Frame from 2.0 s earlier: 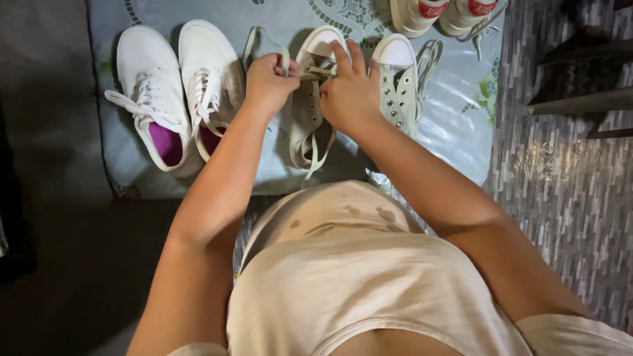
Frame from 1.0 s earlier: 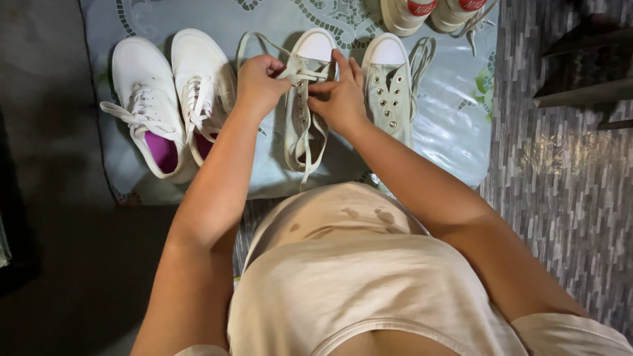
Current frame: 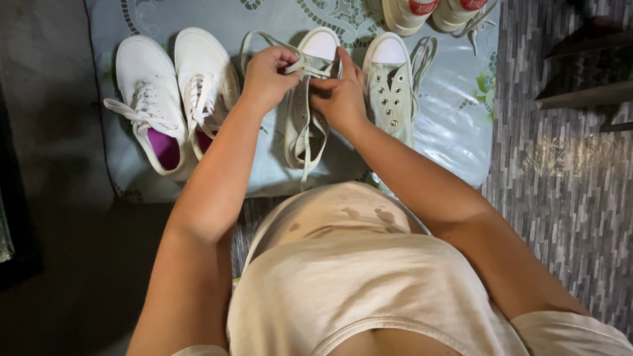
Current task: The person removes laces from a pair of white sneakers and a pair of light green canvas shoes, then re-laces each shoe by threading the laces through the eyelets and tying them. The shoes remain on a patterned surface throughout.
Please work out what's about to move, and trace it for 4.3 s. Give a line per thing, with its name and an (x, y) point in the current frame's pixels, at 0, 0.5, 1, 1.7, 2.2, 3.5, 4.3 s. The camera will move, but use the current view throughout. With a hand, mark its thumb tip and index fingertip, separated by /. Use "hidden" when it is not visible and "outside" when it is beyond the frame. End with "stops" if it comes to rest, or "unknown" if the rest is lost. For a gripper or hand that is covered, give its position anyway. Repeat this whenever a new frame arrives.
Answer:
pale green shoelace: (305, 71) (307, 72) (301, 80) (325, 126) (376, 167) (309, 113) (309, 112)
left hand: (300, 72)/(295, 62) (303, 75)/(292, 67) (312, 91)/(274, 56) (290, 92)/(255, 59) (287, 89)/(264, 64) (288, 86)/(282, 83) (288, 83)/(285, 78)
right hand: (311, 101)/(312, 82) (312, 97)/(312, 78) (316, 90)/(312, 81) (426, 196)/(422, 191) (560, 256)/(542, 264) (310, 95)/(303, 91) (300, 89)/(299, 81)

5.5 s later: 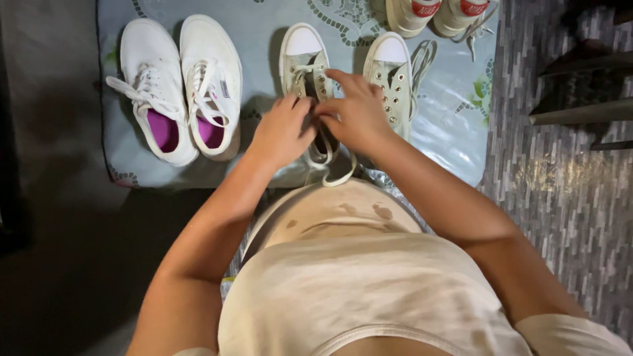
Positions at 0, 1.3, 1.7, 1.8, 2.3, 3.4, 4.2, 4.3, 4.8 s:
light green canvas shoe: (310, 94) (311, 92) (311, 89) (311, 86) (299, 84) (298, 84) (306, 97) (306, 98) (310, 94)
pale green shoelace: (322, 133) (334, 57) (304, 25) (307, 40) (306, 60) (300, 60) (314, 73) (315, 82) (325, 101)
left hand: (311, 126)/(309, 106) (316, 94)/(317, 87) (312, 55)/(309, 53) (307, 76)/(303, 74) (308, 78)/(300, 72) (303, 78)/(299, 72) (297, 106)/(299, 105) (304, 117)/(304, 114) (311, 156)/(311, 154)
right hand: (327, 121)/(322, 114) outside/(602, 6) outside (370, 1)/(361, 16) (319, 62)/(323, 46) (309, 59)/(310, 43) (327, 42)/(336, 14) (329, 84)/(344, 55) (327, 109)/(334, 112)

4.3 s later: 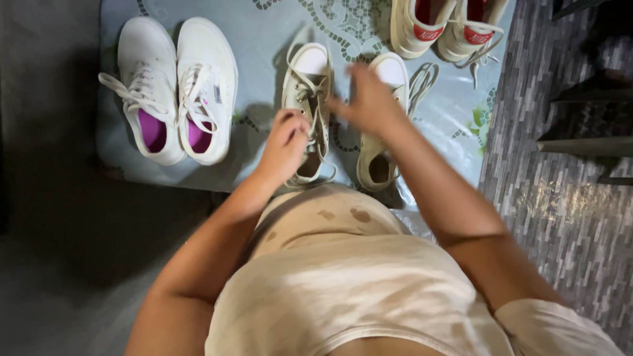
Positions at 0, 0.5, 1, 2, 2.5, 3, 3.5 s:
pale green shoelace: (316, 99) (324, 120) (322, 92) (322, 85) (322, 86) (322, 84) (321, 106)
left hand: (302, 132)/(303, 129) (305, 175)/(305, 173) (298, 122)/(291, 116) (317, 108)/(310, 100) (314, 117)/(306, 106) (317, 121)/(309, 110) (318, 136)/(315, 127)
right hand: (330, 102)/(347, 74) (326, 127)/(334, 129) (346, 77)/(340, 63) (325, 32)/(326, 44) (328, 40)/(327, 33) (328, 38)/(333, 7) (332, 138)/(340, 134)

